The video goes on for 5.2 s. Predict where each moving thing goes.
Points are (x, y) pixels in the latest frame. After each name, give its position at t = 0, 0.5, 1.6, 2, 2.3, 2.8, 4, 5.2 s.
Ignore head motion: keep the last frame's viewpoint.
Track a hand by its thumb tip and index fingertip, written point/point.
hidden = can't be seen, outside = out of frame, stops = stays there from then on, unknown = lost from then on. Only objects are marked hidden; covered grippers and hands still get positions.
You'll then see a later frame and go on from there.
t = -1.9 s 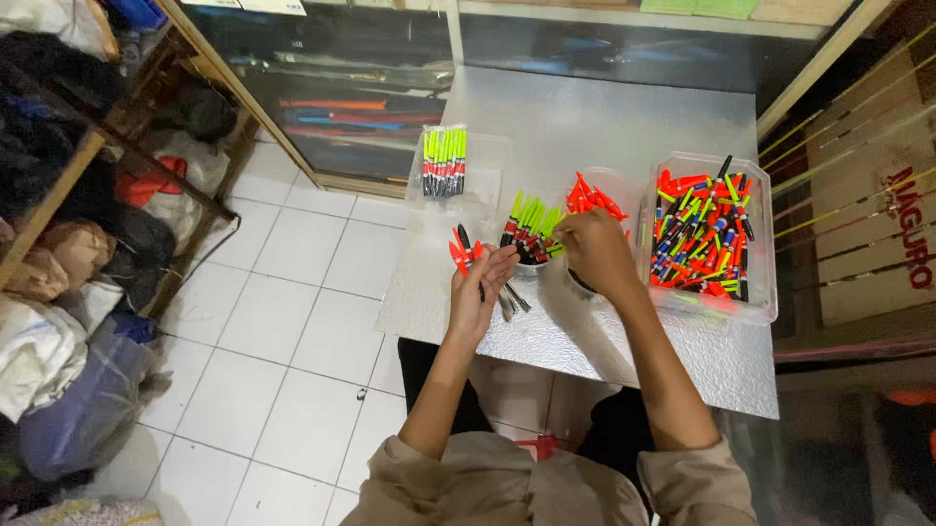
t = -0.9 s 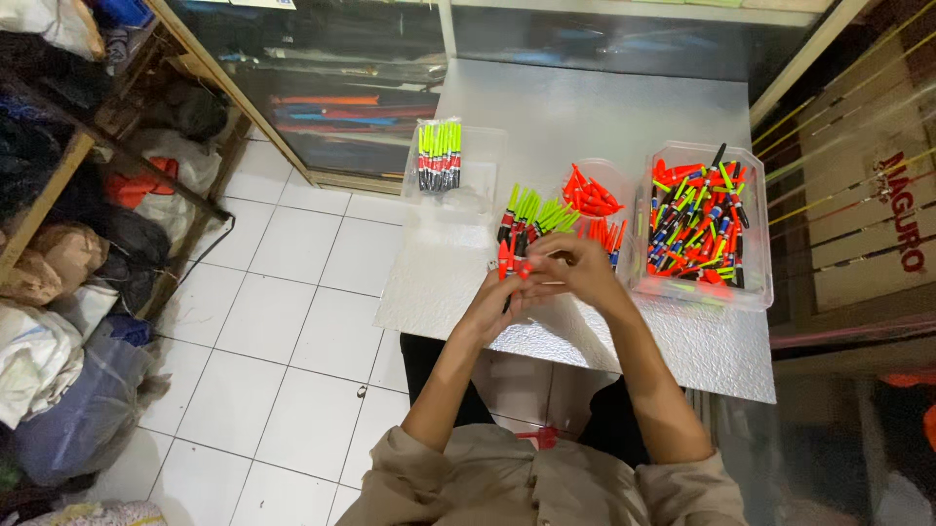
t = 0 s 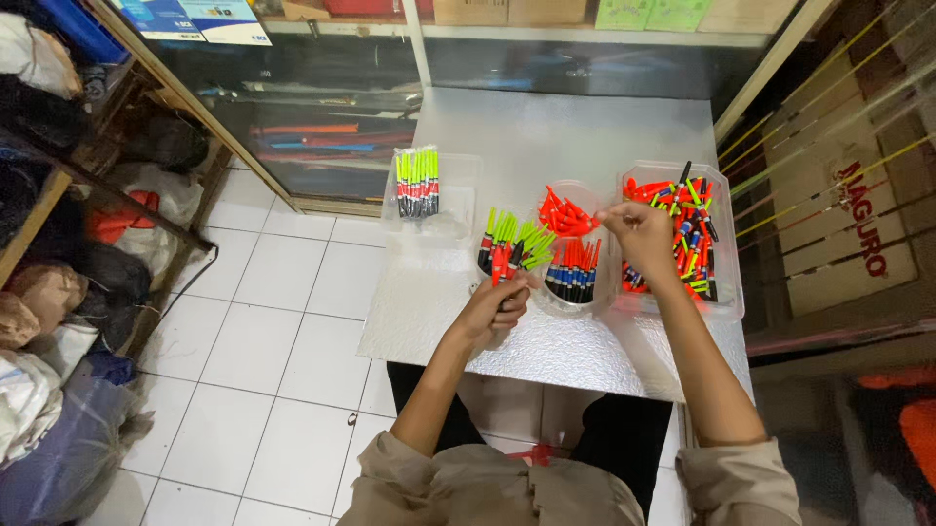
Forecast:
small bunch of fishing floats: (503, 266) (502, 263) (450, 271) (440, 281) (439, 278) (491, 288) (552, 267) hidden
green-tipped fishing float: hidden (513, 253) (483, 278) (492, 227) (484, 235) hidden hidden hidden
orange-tipped float with blue band: hidden hidden (456, 276) (451, 280) (451, 280) (503, 295) hidden hidden
left hand: (524, 275)/(537, 285) (522, 277)/(513, 288) (457, 258)/(486, 268) (446, 270)/(464, 270) (447, 271)/(460, 269) (504, 284)/(515, 287) (573, 266)/(579, 241) (590, 301)/(598, 289)
right hand: (592, 216)/(597, 216) (574, 202)/(578, 187) (492, 303)/(500, 295) (491, 224)/(499, 189) (477, 231)/(485, 213) (517, 280)/(519, 255) (576, 296)/(577, 282) (708, 248)/(727, 221)

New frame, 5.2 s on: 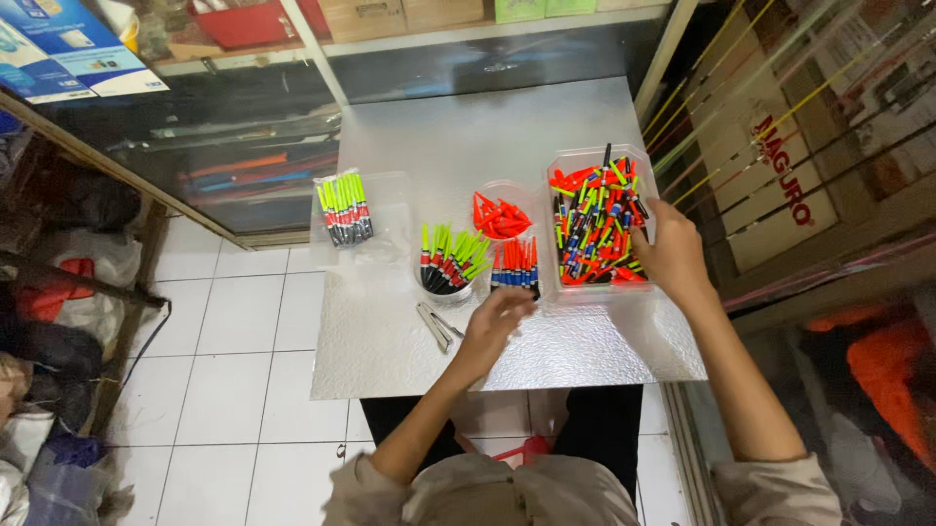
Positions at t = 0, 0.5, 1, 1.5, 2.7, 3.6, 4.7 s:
left hand: (522, 307)/(530, 293) (633, 197)/(588, 184) (635, 208)/(592, 186) (620, 227)/(593, 199) (627, 230)/(619, 187) (616, 211)/(609, 206) (625, 203)/(616, 197)
right hand: (632, 230)/(646, 200) (649, 235)/(651, 208) (649, 235)/(656, 212) (652, 234)/(659, 215) (650, 174)/(647, 163) (660, 178)/(658, 166) (634, 213)/(654, 166)

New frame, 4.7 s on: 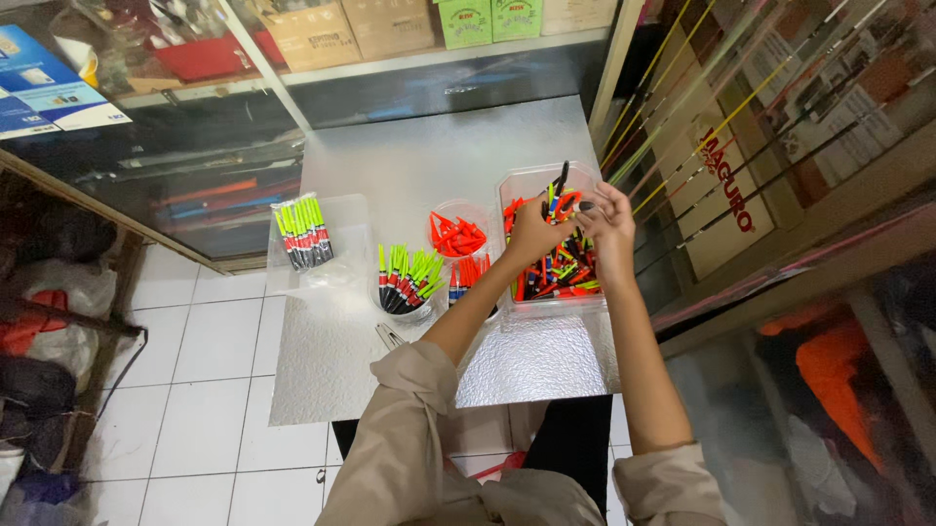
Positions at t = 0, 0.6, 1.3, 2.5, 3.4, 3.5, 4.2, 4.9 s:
large bunch of mixed fishing floats: (556, 205) (558, 220) (555, 226) (509, 198) (370, 268) (357, 288) (339, 344) (362, 336)
green-tipped fishing float: hidden hidden hidden hidden (505, 246) (484, 251) (402, 281) hidden
left hand: (574, 219)/(566, 213) (594, 237)/(581, 231) (586, 239)/(576, 234) (524, 185)/(515, 185) (366, 229)/(361, 237) (340, 248)/(337, 261) (327, 315)/(321, 316) (352, 301)/(341, 302)
right hand: (584, 228)/(601, 182) (582, 197)/(577, 186) (570, 206)/(558, 199) (557, 247)/(545, 238) (526, 254)/(523, 245) (505, 253)/(502, 243) (413, 281)/(408, 282) (384, 337)/(376, 327)

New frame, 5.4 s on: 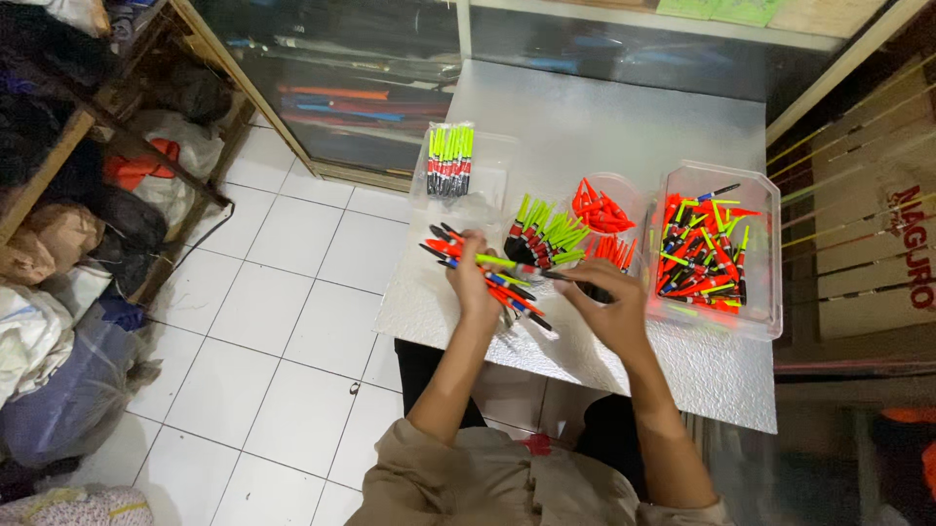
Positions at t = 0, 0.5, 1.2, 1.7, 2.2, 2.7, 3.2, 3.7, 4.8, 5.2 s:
large bunch of mixed fishing floats: (487, 275) (473, 279) (478, 280) (460, 278) (421, 300) (412, 299) (461, 296) (502, 306) (494, 311) (485, 310)
green-tipped fishing float: (519, 269) hidden hidden hidden (468, 284) (468, 277) (555, 239) hidden hidden hidden
green-tipped float with blue band: hidden (578, 264) (520, 240) hidden hidden hidden hidden hidden hidden hidden
green-tipped fishing float: hidden hidden hidden hidden hidden hidden hidden (517, 245) (578, 219) (546, 245)
left hand: (481, 237)/(472, 238) (471, 241)/(461, 252) (477, 243)/(467, 253) (455, 239)/(448, 244) (436, 266)/(429, 262) (427, 266)/(423, 260) (482, 264)/(479, 256) (531, 274)/(523, 268) (522, 277)/(517, 269) (509, 275)/(504, 266)
right hand: (555, 285)/(557, 276) (566, 262)/(575, 258) (501, 254)/(517, 254) (506, 259)/(503, 253) (476, 268)/(472, 264) (500, 262)/(491, 265) (571, 231)/(565, 231) (520, 257)/(516, 239) (596, 221)/(580, 223) (552, 250)/(549, 248)

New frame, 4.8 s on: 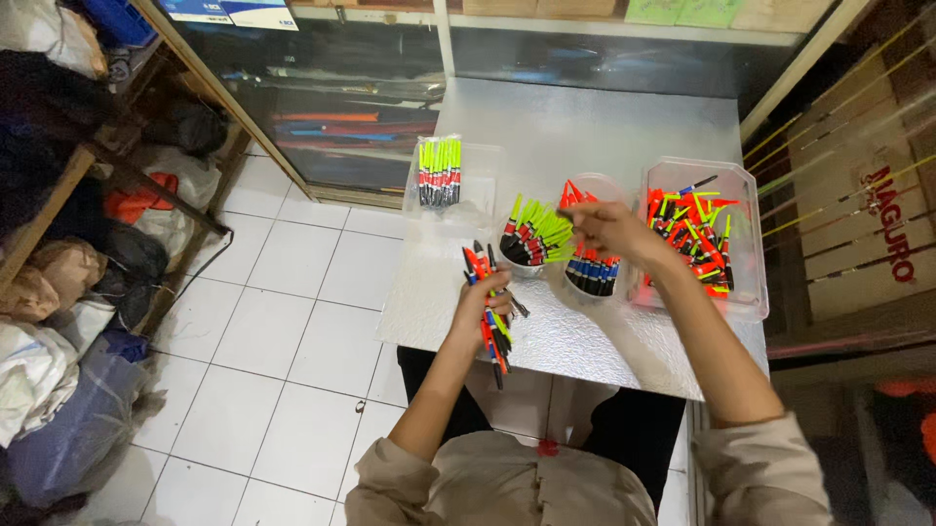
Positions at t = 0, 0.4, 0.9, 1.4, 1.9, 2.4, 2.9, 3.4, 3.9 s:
large bunch of mixed fishing floats: (488, 310) (480, 310) (509, 311) (522, 303) (522, 309) (511, 308) (518, 294) (492, 280) (486, 291)
green-tipped fishing float: (563, 215) (536, 244) hidden hidden hidden hidden hidden hidden hidden
orange-tipped float with blue band: hidden hidden (504, 266) (526, 258) (550, 229) (596, 249) hidden hidden hidden
green-tipped fishing float: hidden hidden hidden hidden hidden hidden hidden (558, 305) (577, 225)
left hand: (513, 275)/(508, 268) (501, 274)/(497, 266) (534, 280)/(524, 271) (554, 270)/(543, 265) (552, 276)/(546, 271) (534, 270)/(525, 269) (537, 250)/(525, 256) (496, 231)/(488, 242) (490, 248)/(480, 261)
right hand: (580, 216)/(566, 219) (542, 248)/(538, 247) (515, 265)/(516, 259) (531, 252)/(530, 250) (563, 201)/(560, 200) (609, 239)/(608, 232) (558, 297)/(548, 288) (572, 334)/(564, 314) (563, 231)/(589, 189)

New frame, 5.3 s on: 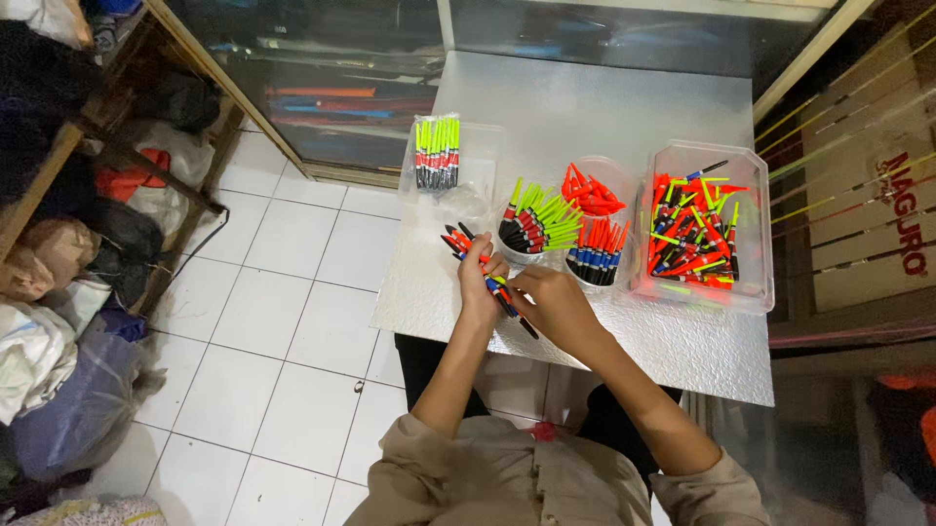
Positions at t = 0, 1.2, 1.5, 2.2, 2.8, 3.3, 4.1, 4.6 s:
green-tipped fishing float: (505, 286) (566, 233) (555, 227) hidden hidden hidden hidden hidden
orange-tipped float with blue band: hidden hidden hidden hidden (508, 287) (543, 266) (616, 252) hidden
orange-tipped float with blue band: hidden hidden hidden hidden hidden (521, 298) (520, 296) (552, 297)
left hand: (492, 233)/(479, 247) (459, 234)/(452, 256) (461, 238)/(455, 257) (469, 231)/(458, 249) (476, 231)/(469, 249) (478, 227)/(476, 247) (479, 229)/(474, 249) (470, 226)/(467, 246)
right hand: (511, 294)/(511, 294) (598, 224)/(593, 213) (576, 212)/(575, 203) (523, 305)/(520, 297) (520, 305)/(517, 300) (582, 281)/(580, 283) (611, 229)/(608, 213) (567, 319)/(561, 311)

